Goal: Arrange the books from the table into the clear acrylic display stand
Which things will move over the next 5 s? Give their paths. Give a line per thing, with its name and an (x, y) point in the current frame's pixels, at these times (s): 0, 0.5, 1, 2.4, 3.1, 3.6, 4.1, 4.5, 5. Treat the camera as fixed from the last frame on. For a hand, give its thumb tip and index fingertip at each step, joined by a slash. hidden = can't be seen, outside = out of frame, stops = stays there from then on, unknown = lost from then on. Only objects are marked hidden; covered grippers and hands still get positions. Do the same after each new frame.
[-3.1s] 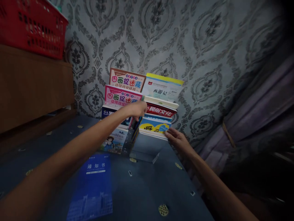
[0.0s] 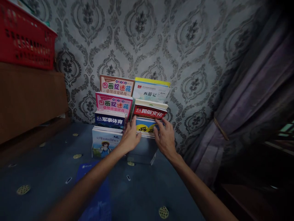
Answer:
blue notice booklet: (95, 192) (95, 192) (95, 192) (95, 192) (91, 193) (88, 193) (88, 194) (91, 193) (100, 186)
left hand: (140, 133)/(135, 115) (136, 135)/(134, 117) (92, 174)/(98, 174) (79, 170)/(84, 167) (83, 177)/(88, 167) (84, 173)/(88, 164) unknown
right hand: (155, 128)/(154, 120) (156, 126)/(154, 122) (154, 127)/(153, 121) (137, 164)/(136, 155) (92, 179)/(101, 164) (78, 220)/(93, 185) (81, 220)/(93, 185) (103, 185)/(111, 167) (113, 177)/(112, 170)

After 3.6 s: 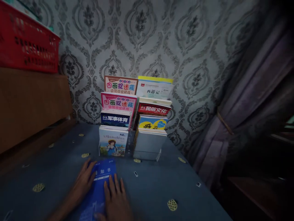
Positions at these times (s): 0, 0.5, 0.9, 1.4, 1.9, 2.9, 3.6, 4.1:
blue notice booklet: (99, 189) (99, 189) (102, 188) (110, 181) (127, 160) (196, 128) (205, 106) (201, 99)
right hand: (92, 214)/(103, 182) (95, 213)/(103, 181) (113, 181)/(118, 164) (123, 172)/(120, 167) (140, 157)/(140, 156) (210, 137)/(213, 138) (214, 117)/(221, 118) (207, 109)/(213, 113)

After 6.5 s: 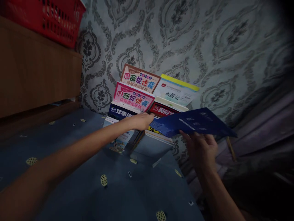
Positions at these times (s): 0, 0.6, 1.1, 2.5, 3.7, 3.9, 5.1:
blue notice booklet: (185, 125) (168, 129) (169, 124) (164, 129) (162, 129) stops
left hand: (145, 123)/(151, 122) (150, 129)/(151, 122) (153, 122)/(151, 120) (143, 126)/(147, 127) (149, 128)/(146, 128) (150, 127)/(146, 127) (146, 126)/(144, 119)

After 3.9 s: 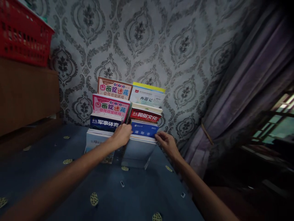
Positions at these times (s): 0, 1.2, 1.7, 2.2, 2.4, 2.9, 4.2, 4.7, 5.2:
blue notice booklet: (144, 130) (142, 129) (142, 130) (141, 130) (141, 130) (165, 114) (152, 114) (151, 117) (151, 112)
left hand: (132, 131)/(130, 131) (129, 131)/(127, 124) (128, 132)/(127, 124) (128, 132)/(127, 124) (129, 131)/(127, 124) (129, 131)/(129, 124) (131, 132)/(134, 122) (131, 132)/(134, 127) (135, 131)/(135, 122)
right hand: (155, 135)/(156, 139) (155, 129)/(156, 129) (152, 132)/(154, 138) (151, 132)/(152, 137) (150, 133)/(150, 136) (185, 120)/(183, 118) (161, 113)/(162, 113) (155, 124)/(154, 126) (155, 115)/(155, 116)

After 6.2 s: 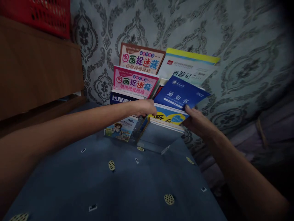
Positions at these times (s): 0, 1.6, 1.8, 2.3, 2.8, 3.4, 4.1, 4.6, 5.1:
blue notice booklet: (179, 96) (175, 99) (176, 100) (176, 100) (174, 105) (172, 110) hidden hidden (178, 109)
left hand: (154, 117)/(155, 112) (154, 103)/(157, 106) unknown
right hand: (182, 104)/(180, 109) (168, 115)/(174, 113) (168, 115)/(175, 113) (169, 114)/(174, 113) (170, 113)/(174, 112) (169, 113)/(173, 113) (169, 114)/(174, 113) (170, 116)/(175, 113) (175, 116)/(177, 111)

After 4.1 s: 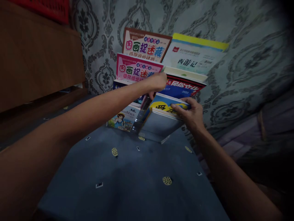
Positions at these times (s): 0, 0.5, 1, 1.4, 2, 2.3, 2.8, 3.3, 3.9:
blue notice booklet: hidden hidden (181, 98) (181, 98) (177, 96) (184, 91) (212, 89) (280, 85) (184, 90)
right hand: (172, 103)/(176, 103) (173, 105)/(178, 103) (178, 105)/(179, 100) (179, 104)/(180, 99) (188, 96)/(188, 98) (210, 89)/(204, 92) (246, 91)/(238, 94) outside (206, 89)/(197, 93)

